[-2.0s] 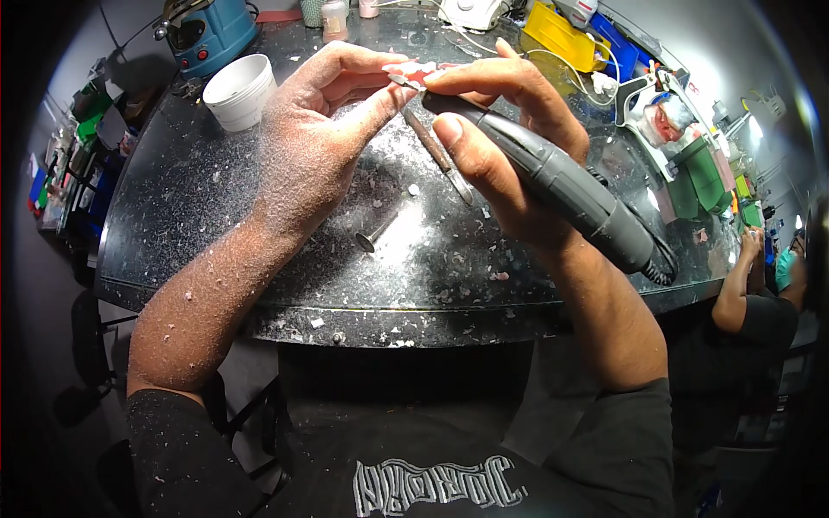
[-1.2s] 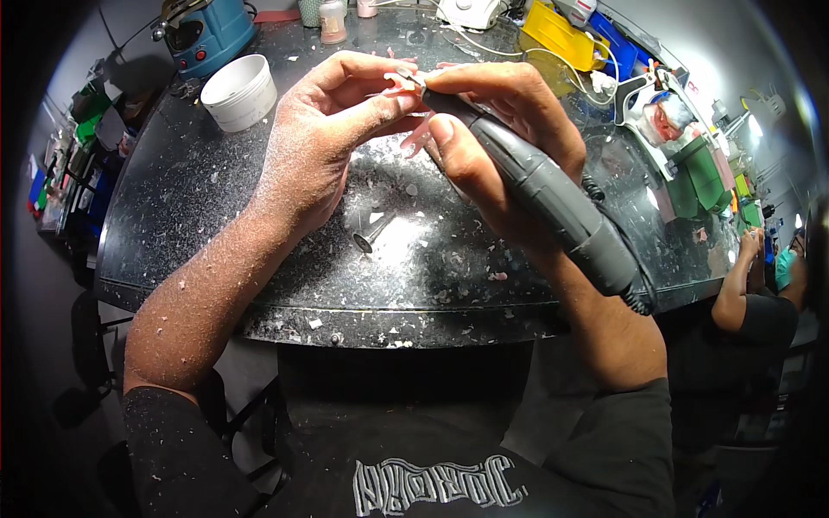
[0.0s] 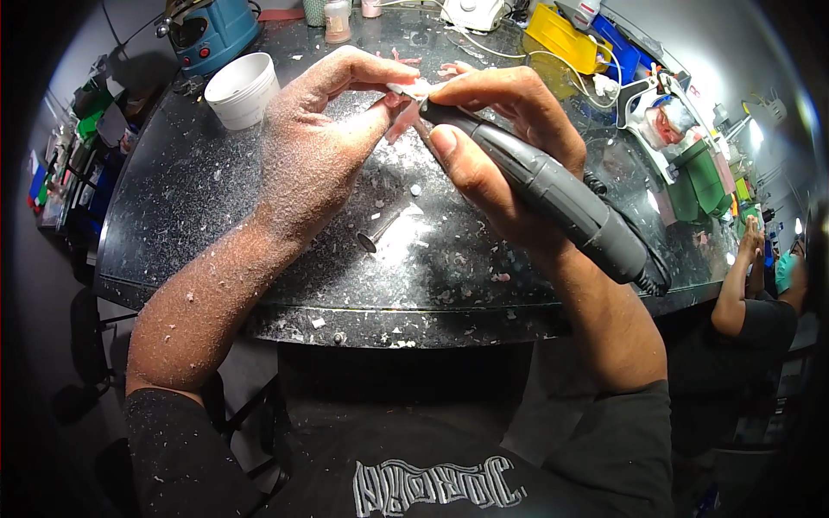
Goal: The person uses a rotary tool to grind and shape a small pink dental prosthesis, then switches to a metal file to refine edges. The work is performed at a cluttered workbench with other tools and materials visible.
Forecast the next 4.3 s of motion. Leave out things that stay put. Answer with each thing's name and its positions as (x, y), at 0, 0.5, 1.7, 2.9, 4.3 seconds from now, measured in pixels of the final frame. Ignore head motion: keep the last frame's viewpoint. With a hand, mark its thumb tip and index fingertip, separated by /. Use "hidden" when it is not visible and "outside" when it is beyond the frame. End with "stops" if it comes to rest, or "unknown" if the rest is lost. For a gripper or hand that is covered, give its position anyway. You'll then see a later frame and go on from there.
dark grey rotary handpiece: (547, 185) (577, 157) (545, 145) (581, 143) (560, 161)
pink arch-shaped partial denture: (405, 106) (418, 99) (448, 78) (418, 62) (419, 69)
left hand: (400, 106)/(408, 82) (400, 97)/(405, 74) (415, 103)/(403, 98) (411, 97)/(414, 84) (418, 101)/(415, 87)
right hand: (437, 144)/(441, 96) (465, 86)/(479, 43) (467, 95)/(471, 45) (478, 95)/(474, 75) (451, 110)/(449, 76)

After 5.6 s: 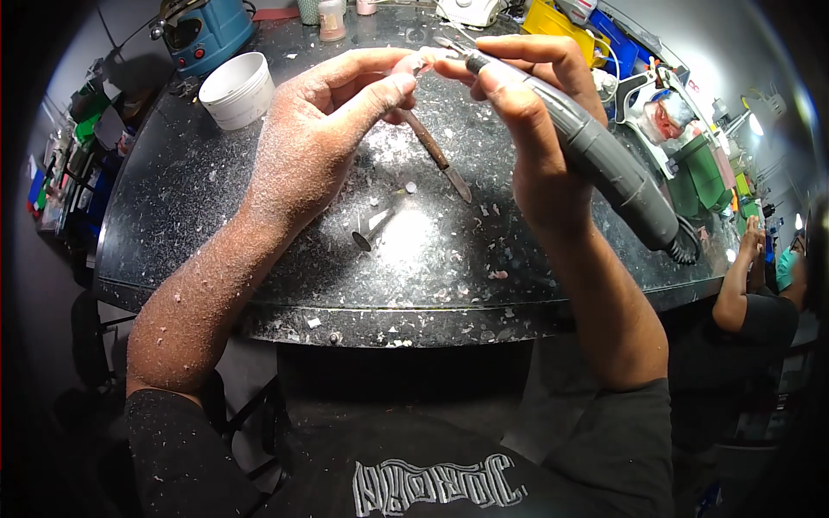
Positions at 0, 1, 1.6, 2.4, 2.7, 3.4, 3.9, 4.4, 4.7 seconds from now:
dark grey rotary handpiece: (586, 145) (573, 142) (549, 144) (528, 152) (513, 163) (484, 163) (537, 69) (484, 100) (489, 104)
pink arch-shaped partial denture: (417, 62) (403, 90) (428, 84) (424, 99) (421, 103) (424, 93) (381, 43) (350, 37) (354, 47)
left hand: (410, 85)/(415, 68) (372, 56)/(396, 60) (399, 84)/(412, 75) (420, 129)/(419, 99) (423, 130)/(419, 101) (419, 119)/(416, 95) (353, 59)/(354, 56) (329, 52)/(332, 51) (326, 66)/(326, 55)
right hand: (482, 81)/(491, 48) (472, 72)/(471, 39) (462, 93)/(465, 40) (430, 116)/(431, 70) (428, 119)/(428, 75) (418, 115)/(425, 70) (510, 86)/(526, 116) (483, 122)/(524, 136) (503, 102)/(526, 106)

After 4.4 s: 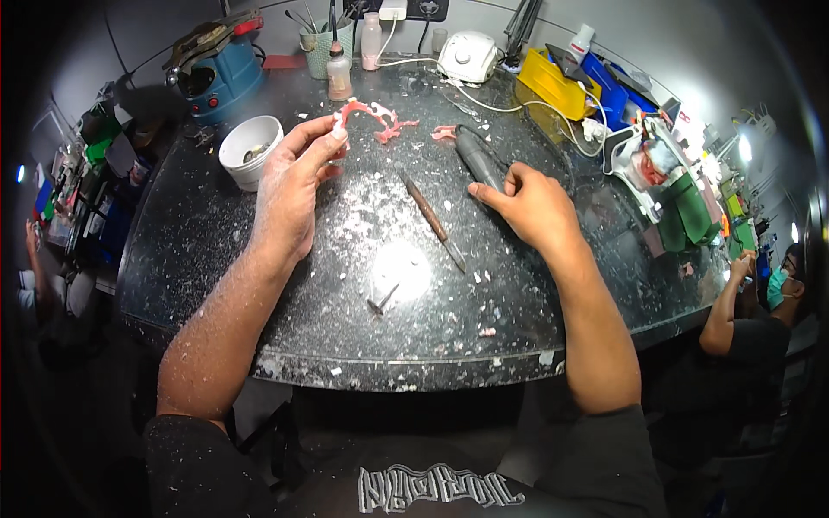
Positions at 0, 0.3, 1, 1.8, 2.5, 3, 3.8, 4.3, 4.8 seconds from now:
dark grey rotary handpiece: (482, 162) (486, 167) (485, 183) (485, 183) hidden hidden hidden hidden hidden
pink arch-shaped partial denture: (360, 113) (363, 121) (274, 102) (772, 379) hidden hidden (756, 385) (763, 333) (759, 297)
small pink denture piece: (444, 132) (444, 132) (543, 358) outside outside (699, 507) (748, 438) (759, 369) (770, 283)
left hand: (341, 131)/(343, 123) (338, 142)/(337, 127) (288, 132)/(296, 117) (789, 316)/(782, 359) unknown
right hand: (480, 188)/(518, 196) (498, 169)/(519, 170) (547, 369)/(547, 362) outside outside outside (751, 441)/(749, 440) (762, 371)/(760, 372) (772, 286)/(771, 286)

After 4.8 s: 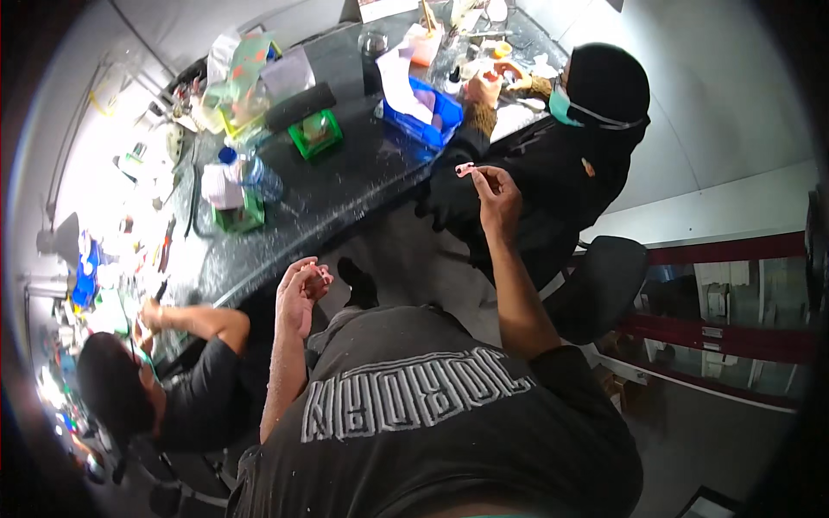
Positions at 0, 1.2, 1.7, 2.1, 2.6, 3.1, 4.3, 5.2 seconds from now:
pink arch-shaped partial denture: (319, 273) (309, 176) (313, 170) (311, 173) (311, 173) (315, 176) (312, 155) (313, 145)
small pink denture piece: (465, 168) (456, 121) (466, 118) (474, 115) (483, 112) stops
steel pliers: hidden (510, 90) (507, 97) (500, 97) (498, 103) (513, 106) (483, 122) (392, 181)
pink denture cluster with white teeth: (509, 73) (509, 73) (509, 73) (509, 73) (509, 73) (509, 73) (462, 109) (367, 158)
left hand: (305, 267)/(313, 258) (305, 168)/(313, 167) (308, 162)/(316, 160) (306, 166)/(314, 162) (308, 164)/(314, 162) (312, 168)/(320, 163) (296, 144)/(313, 146) (301, 142)/(305, 141)
right hand: (477, 173)/(478, 173) (468, 116)/(467, 121) (498, 108)/(502, 109) (499, 104)/(503, 102) (492, 107)/(501, 112) (528, 104)/(526, 112) (465, 109)/(475, 121) (375, 171)/(379, 179)

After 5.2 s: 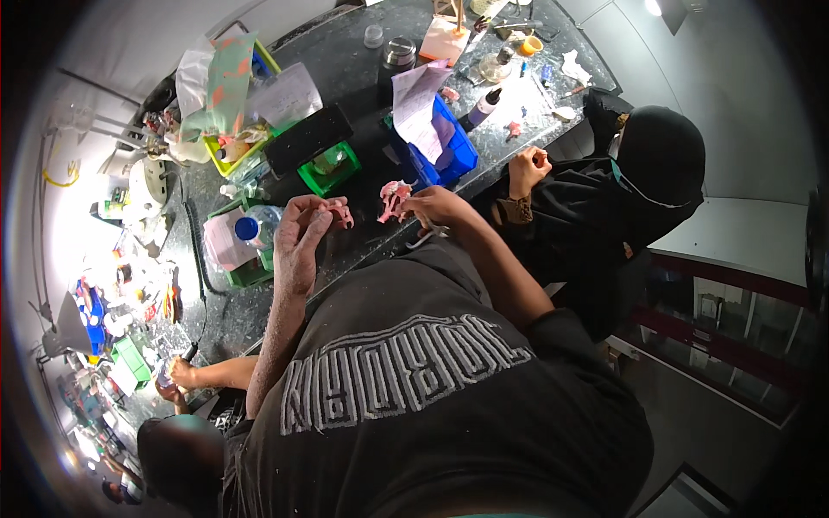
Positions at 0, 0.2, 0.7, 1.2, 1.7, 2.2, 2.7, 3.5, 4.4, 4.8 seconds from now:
pink arch-shaped partial denture: (338, 210) (341, 222) (348, 242) (345, 247) (394, 350) (489, 437) (521, 484) (590, 480) (591, 487) (576, 507)
steel pliers: (427, 233) (398, 233) (394, 252) (420, 285) (464, 369) (524, 449) (529, 501) (594, 495) (596, 502) outside
pink denture cluster with white teeth: (394, 199) (374, 193) (365, 188) (365, 188) (365, 188) (365, 188) hidden hidden hidden hidden
left hand: (324, 211)/(326, 202) (322, 218)/(325, 211) (340, 241)/(346, 222) (337, 242)/(342, 232) (382, 339)/(387, 333) (487, 437)/(490, 432) (526, 485)/(524, 477) (596, 478)/(589, 479) (594, 489)/(588, 488) (581, 507)/(576, 506)
right hand: (401, 208)/(404, 214) (380, 203)/(385, 215) (400, 246)/(400, 255) (435, 292)/(435, 281) (473, 351)/(474, 349) (528, 425)/(520, 428) (531, 488)/(525, 484) (582, 491)/(577, 488) (582, 495)/(576, 497) (561, 515)/(554, 515)

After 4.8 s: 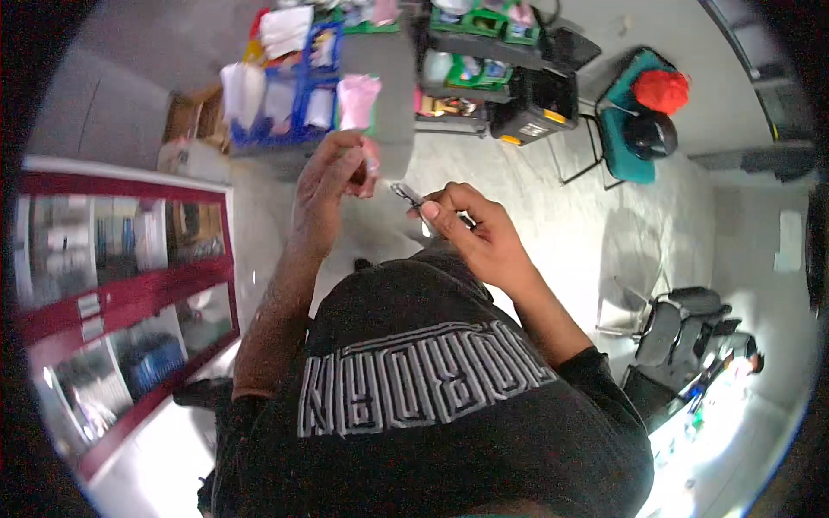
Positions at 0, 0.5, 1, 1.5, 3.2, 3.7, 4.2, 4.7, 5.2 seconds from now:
pink arch-shaped partial denture: (370, 162) (618, 105) (679, 100) (675, 65) (679, 48) stops
steel pliers: (414, 203) (627, 165) (681, 123) (692, 90) (680, 61) stops
left hand: (358, 147)/(370, 147) (619, 99)/(614, 98) (679, 93)/(679, 94) (678, 57)/(682, 71) (676, 37)/(673, 42) (676, 40)/(675, 47) (672, 44)/(672, 49) (670, 47)/(677, 55) (680, 44)/(673, 45)
right hand: (428, 213)/(442, 225) (644, 160)/(625, 169) (692, 126)/(678, 127) (699, 95)/(692, 98) (685, 66)/(680, 71) (683, 65)/(679, 70) (681, 66)/(678, 72) (681, 68)/(681, 76) (682, 67)/(678, 69)

